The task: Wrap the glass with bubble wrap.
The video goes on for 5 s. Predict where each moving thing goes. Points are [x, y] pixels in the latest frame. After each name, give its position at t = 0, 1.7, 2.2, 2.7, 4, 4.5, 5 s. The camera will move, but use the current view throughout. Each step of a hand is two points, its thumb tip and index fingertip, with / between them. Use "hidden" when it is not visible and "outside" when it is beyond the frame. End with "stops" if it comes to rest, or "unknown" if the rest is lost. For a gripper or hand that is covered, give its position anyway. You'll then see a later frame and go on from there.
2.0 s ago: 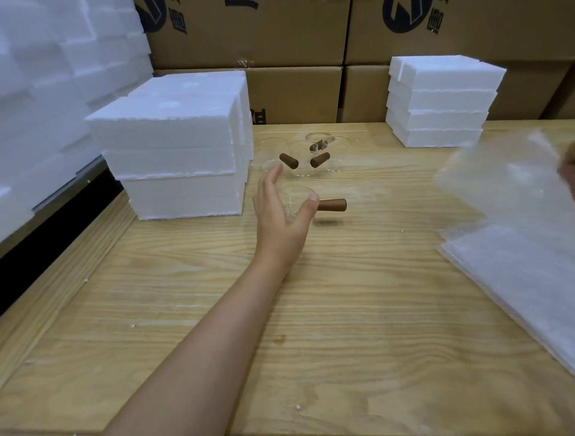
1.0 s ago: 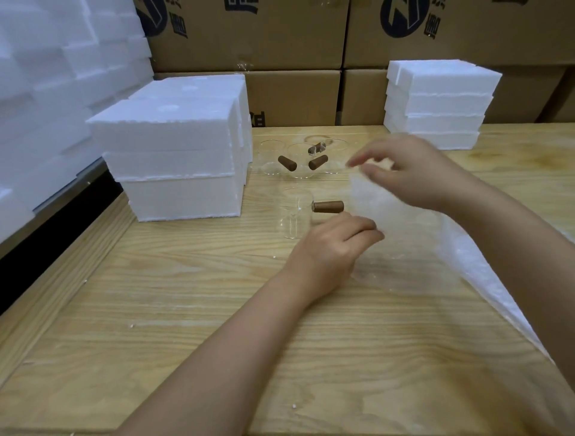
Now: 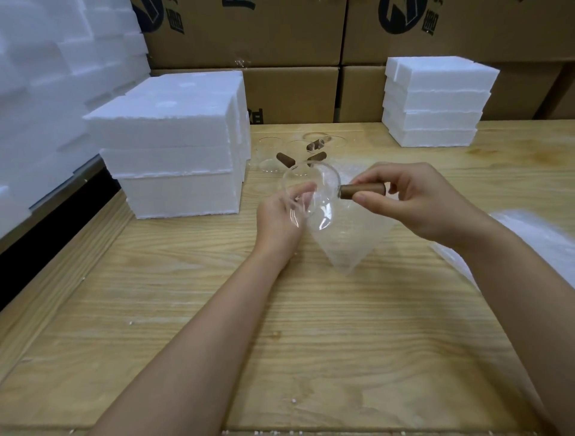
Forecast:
glass cup with wooden handle: [313, 195] [341, 189] [336, 193] [327, 200] [331, 212] [337, 225] [336, 227]
bubble wrap bag: [346, 225] [381, 197] [364, 203] [359, 210] [370, 173] [362, 203] [342, 210]
left hand: [306, 196]/[312, 192] [342, 203]/[332, 197] [356, 195]/[332, 181] [356, 207]/[348, 187] [307, 174]/[323, 191] [326, 217]/[331, 203] [342, 225]/[351, 202]
right hand: [350, 198]/[343, 192] [388, 190]/[383, 184] [344, 240]/[351, 225] [330, 232]/[329, 243] [392, 182]/[391, 181] [369, 199]/[374, 185] [335, 211]/[331, 197]

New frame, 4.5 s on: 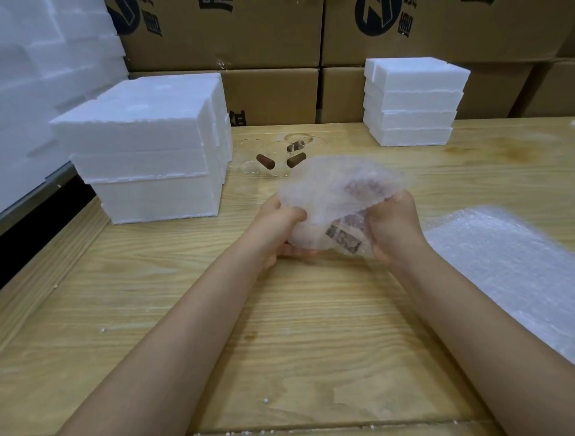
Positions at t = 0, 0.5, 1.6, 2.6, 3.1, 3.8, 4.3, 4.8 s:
glass cup with wooden handle: [313, 225] [312, 226] [309, 211] [304, 207] [306, 203] [292, 206] [293, 213] [293, 213]
bubble wrap bag: [334, 202] [316, 210] [309, 208] [304, 206] [310, 203] [295, 205] [296, 212] [296, 212]
left hand: [303, 217]/[308, 203] [318, 225]/[325, 202] [321, 218]/[313, 181] [306, 215]/[303, 181] [320, 227]/[302, 178] [307, 213]/[269, 193] [381, 168]/[351, 127] [375, 117]/[366, 86]
right hand: [344, 198]/[346, 184] [312, 211]/[308, 197] [325, 201]/[309, 179] [308, 192]/[307, 190] [313, 181]/[315, 187] [316, 201]/[312, 199] [404, 136]/[411, 130] [452, 97]/[478, 82]

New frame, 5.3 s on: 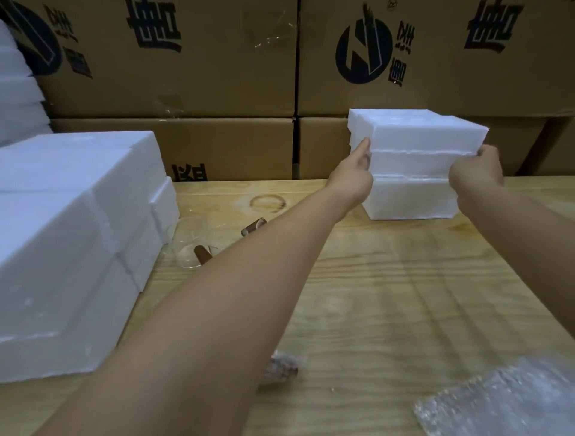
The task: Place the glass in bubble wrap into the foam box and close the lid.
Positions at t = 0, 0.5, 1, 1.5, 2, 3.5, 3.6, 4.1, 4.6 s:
glass cup with wooden handle: [277, 369] [277, 369] [277, 369] [277, 369] hidden [210, 357] [208, 350] [209, 366] [226, 323]
bubble wrap bag: [280, 369] [280, 369] [280, 369] [280, 369] hidden [223, 347] [221, 340] [222, 355] [238, 316]
white foam box base: [424, 134] [411, 168] [376, 289] [382, 299] outside outside stops
white foam box lid: [418, 164] [410, 230] [364, 412] hidden hidden hidden hidden hidden hidden
left hand: [358, 184]/[363, 143] [293, 222]/[311, 188] [298, 281]/[291, 306] [241, 265]/[266, 277] outside [200, 422]/[200, 324] [202, 418]/[185, 324] outside/[183, 330] outside/[166, 301]
right hand: [465, 168]/[467, 149] [498, 215]/[494, 168] [458, 325]/[452, 295] [557, 302]/[480, 329] outside [274, 347]/[271, 355] [275, 346]/[273, 333] [286, 380]/[278, 357] [307, 321]/[301, 371]

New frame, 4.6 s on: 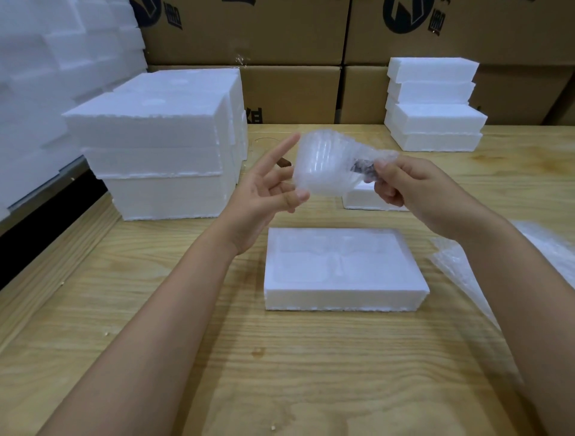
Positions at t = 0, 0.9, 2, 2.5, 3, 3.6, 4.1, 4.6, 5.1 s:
glass cup with wooden handle: [324, 164] [326, 173] [313, 240] [314, 240] [314, 234] [314, 234] [314, 234] hidden hidden
bubble wrap bag: [329, 164] [329, 173] [319, 239] [320, 239] [320, 234] [320, 234] [320, 234] hidden hidden
white foam box lid: [367, 198] [367, 198] [367, 198] [367, 198] [395, 184] [377, 81] [361, 147] [355, 209] [354, 219]
left hand: [310, 196]/[300, 137] [303, 173]/[294, 162] [286, 262]/[289, 232] [292, 257]/[297, 229] [280, 274]/[306, 201] [275, 161]/[270, 153] [271, 152]/[280, 144] [279, 191]/[287, 182] [281, 204]/[288, 197]
right hand: [374, 159]/[369, 187] [376, 167]/[365, 201] [353, 245]/[361, 248] [354, 254]/[365, 245] [373, 197]/[365, 182] [391, 134]/[409, 101] [482, 141]/[434, 126] [404, 188]/[390, 180] [398, 196]/[385, 184]

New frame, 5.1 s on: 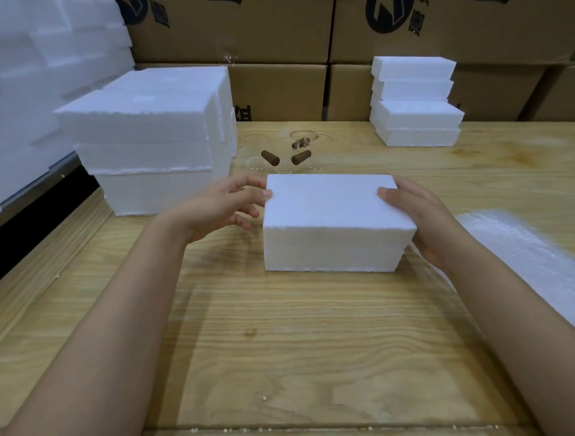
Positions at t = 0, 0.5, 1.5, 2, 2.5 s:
white foam box base: [333, 257] [333, 257] [337, 227] [334, 228] [284, 281]
white foam box lid: [338, 209] [338, 212] [338, 187] [335, 190] [282, 233]
left hand: [270, 196]/[277, 190] [275, 195]/[283, 191] [280, 223]/[276, 171] [280, 224]/[277, 174] [228, 286]/[222, 211]
right hand: [378, 187]/[366, 176] [396, 183]/[398, 197] [389, 221]/[389, 168] [385, 222]/[388, 177] [329, 283]/[345, 215]

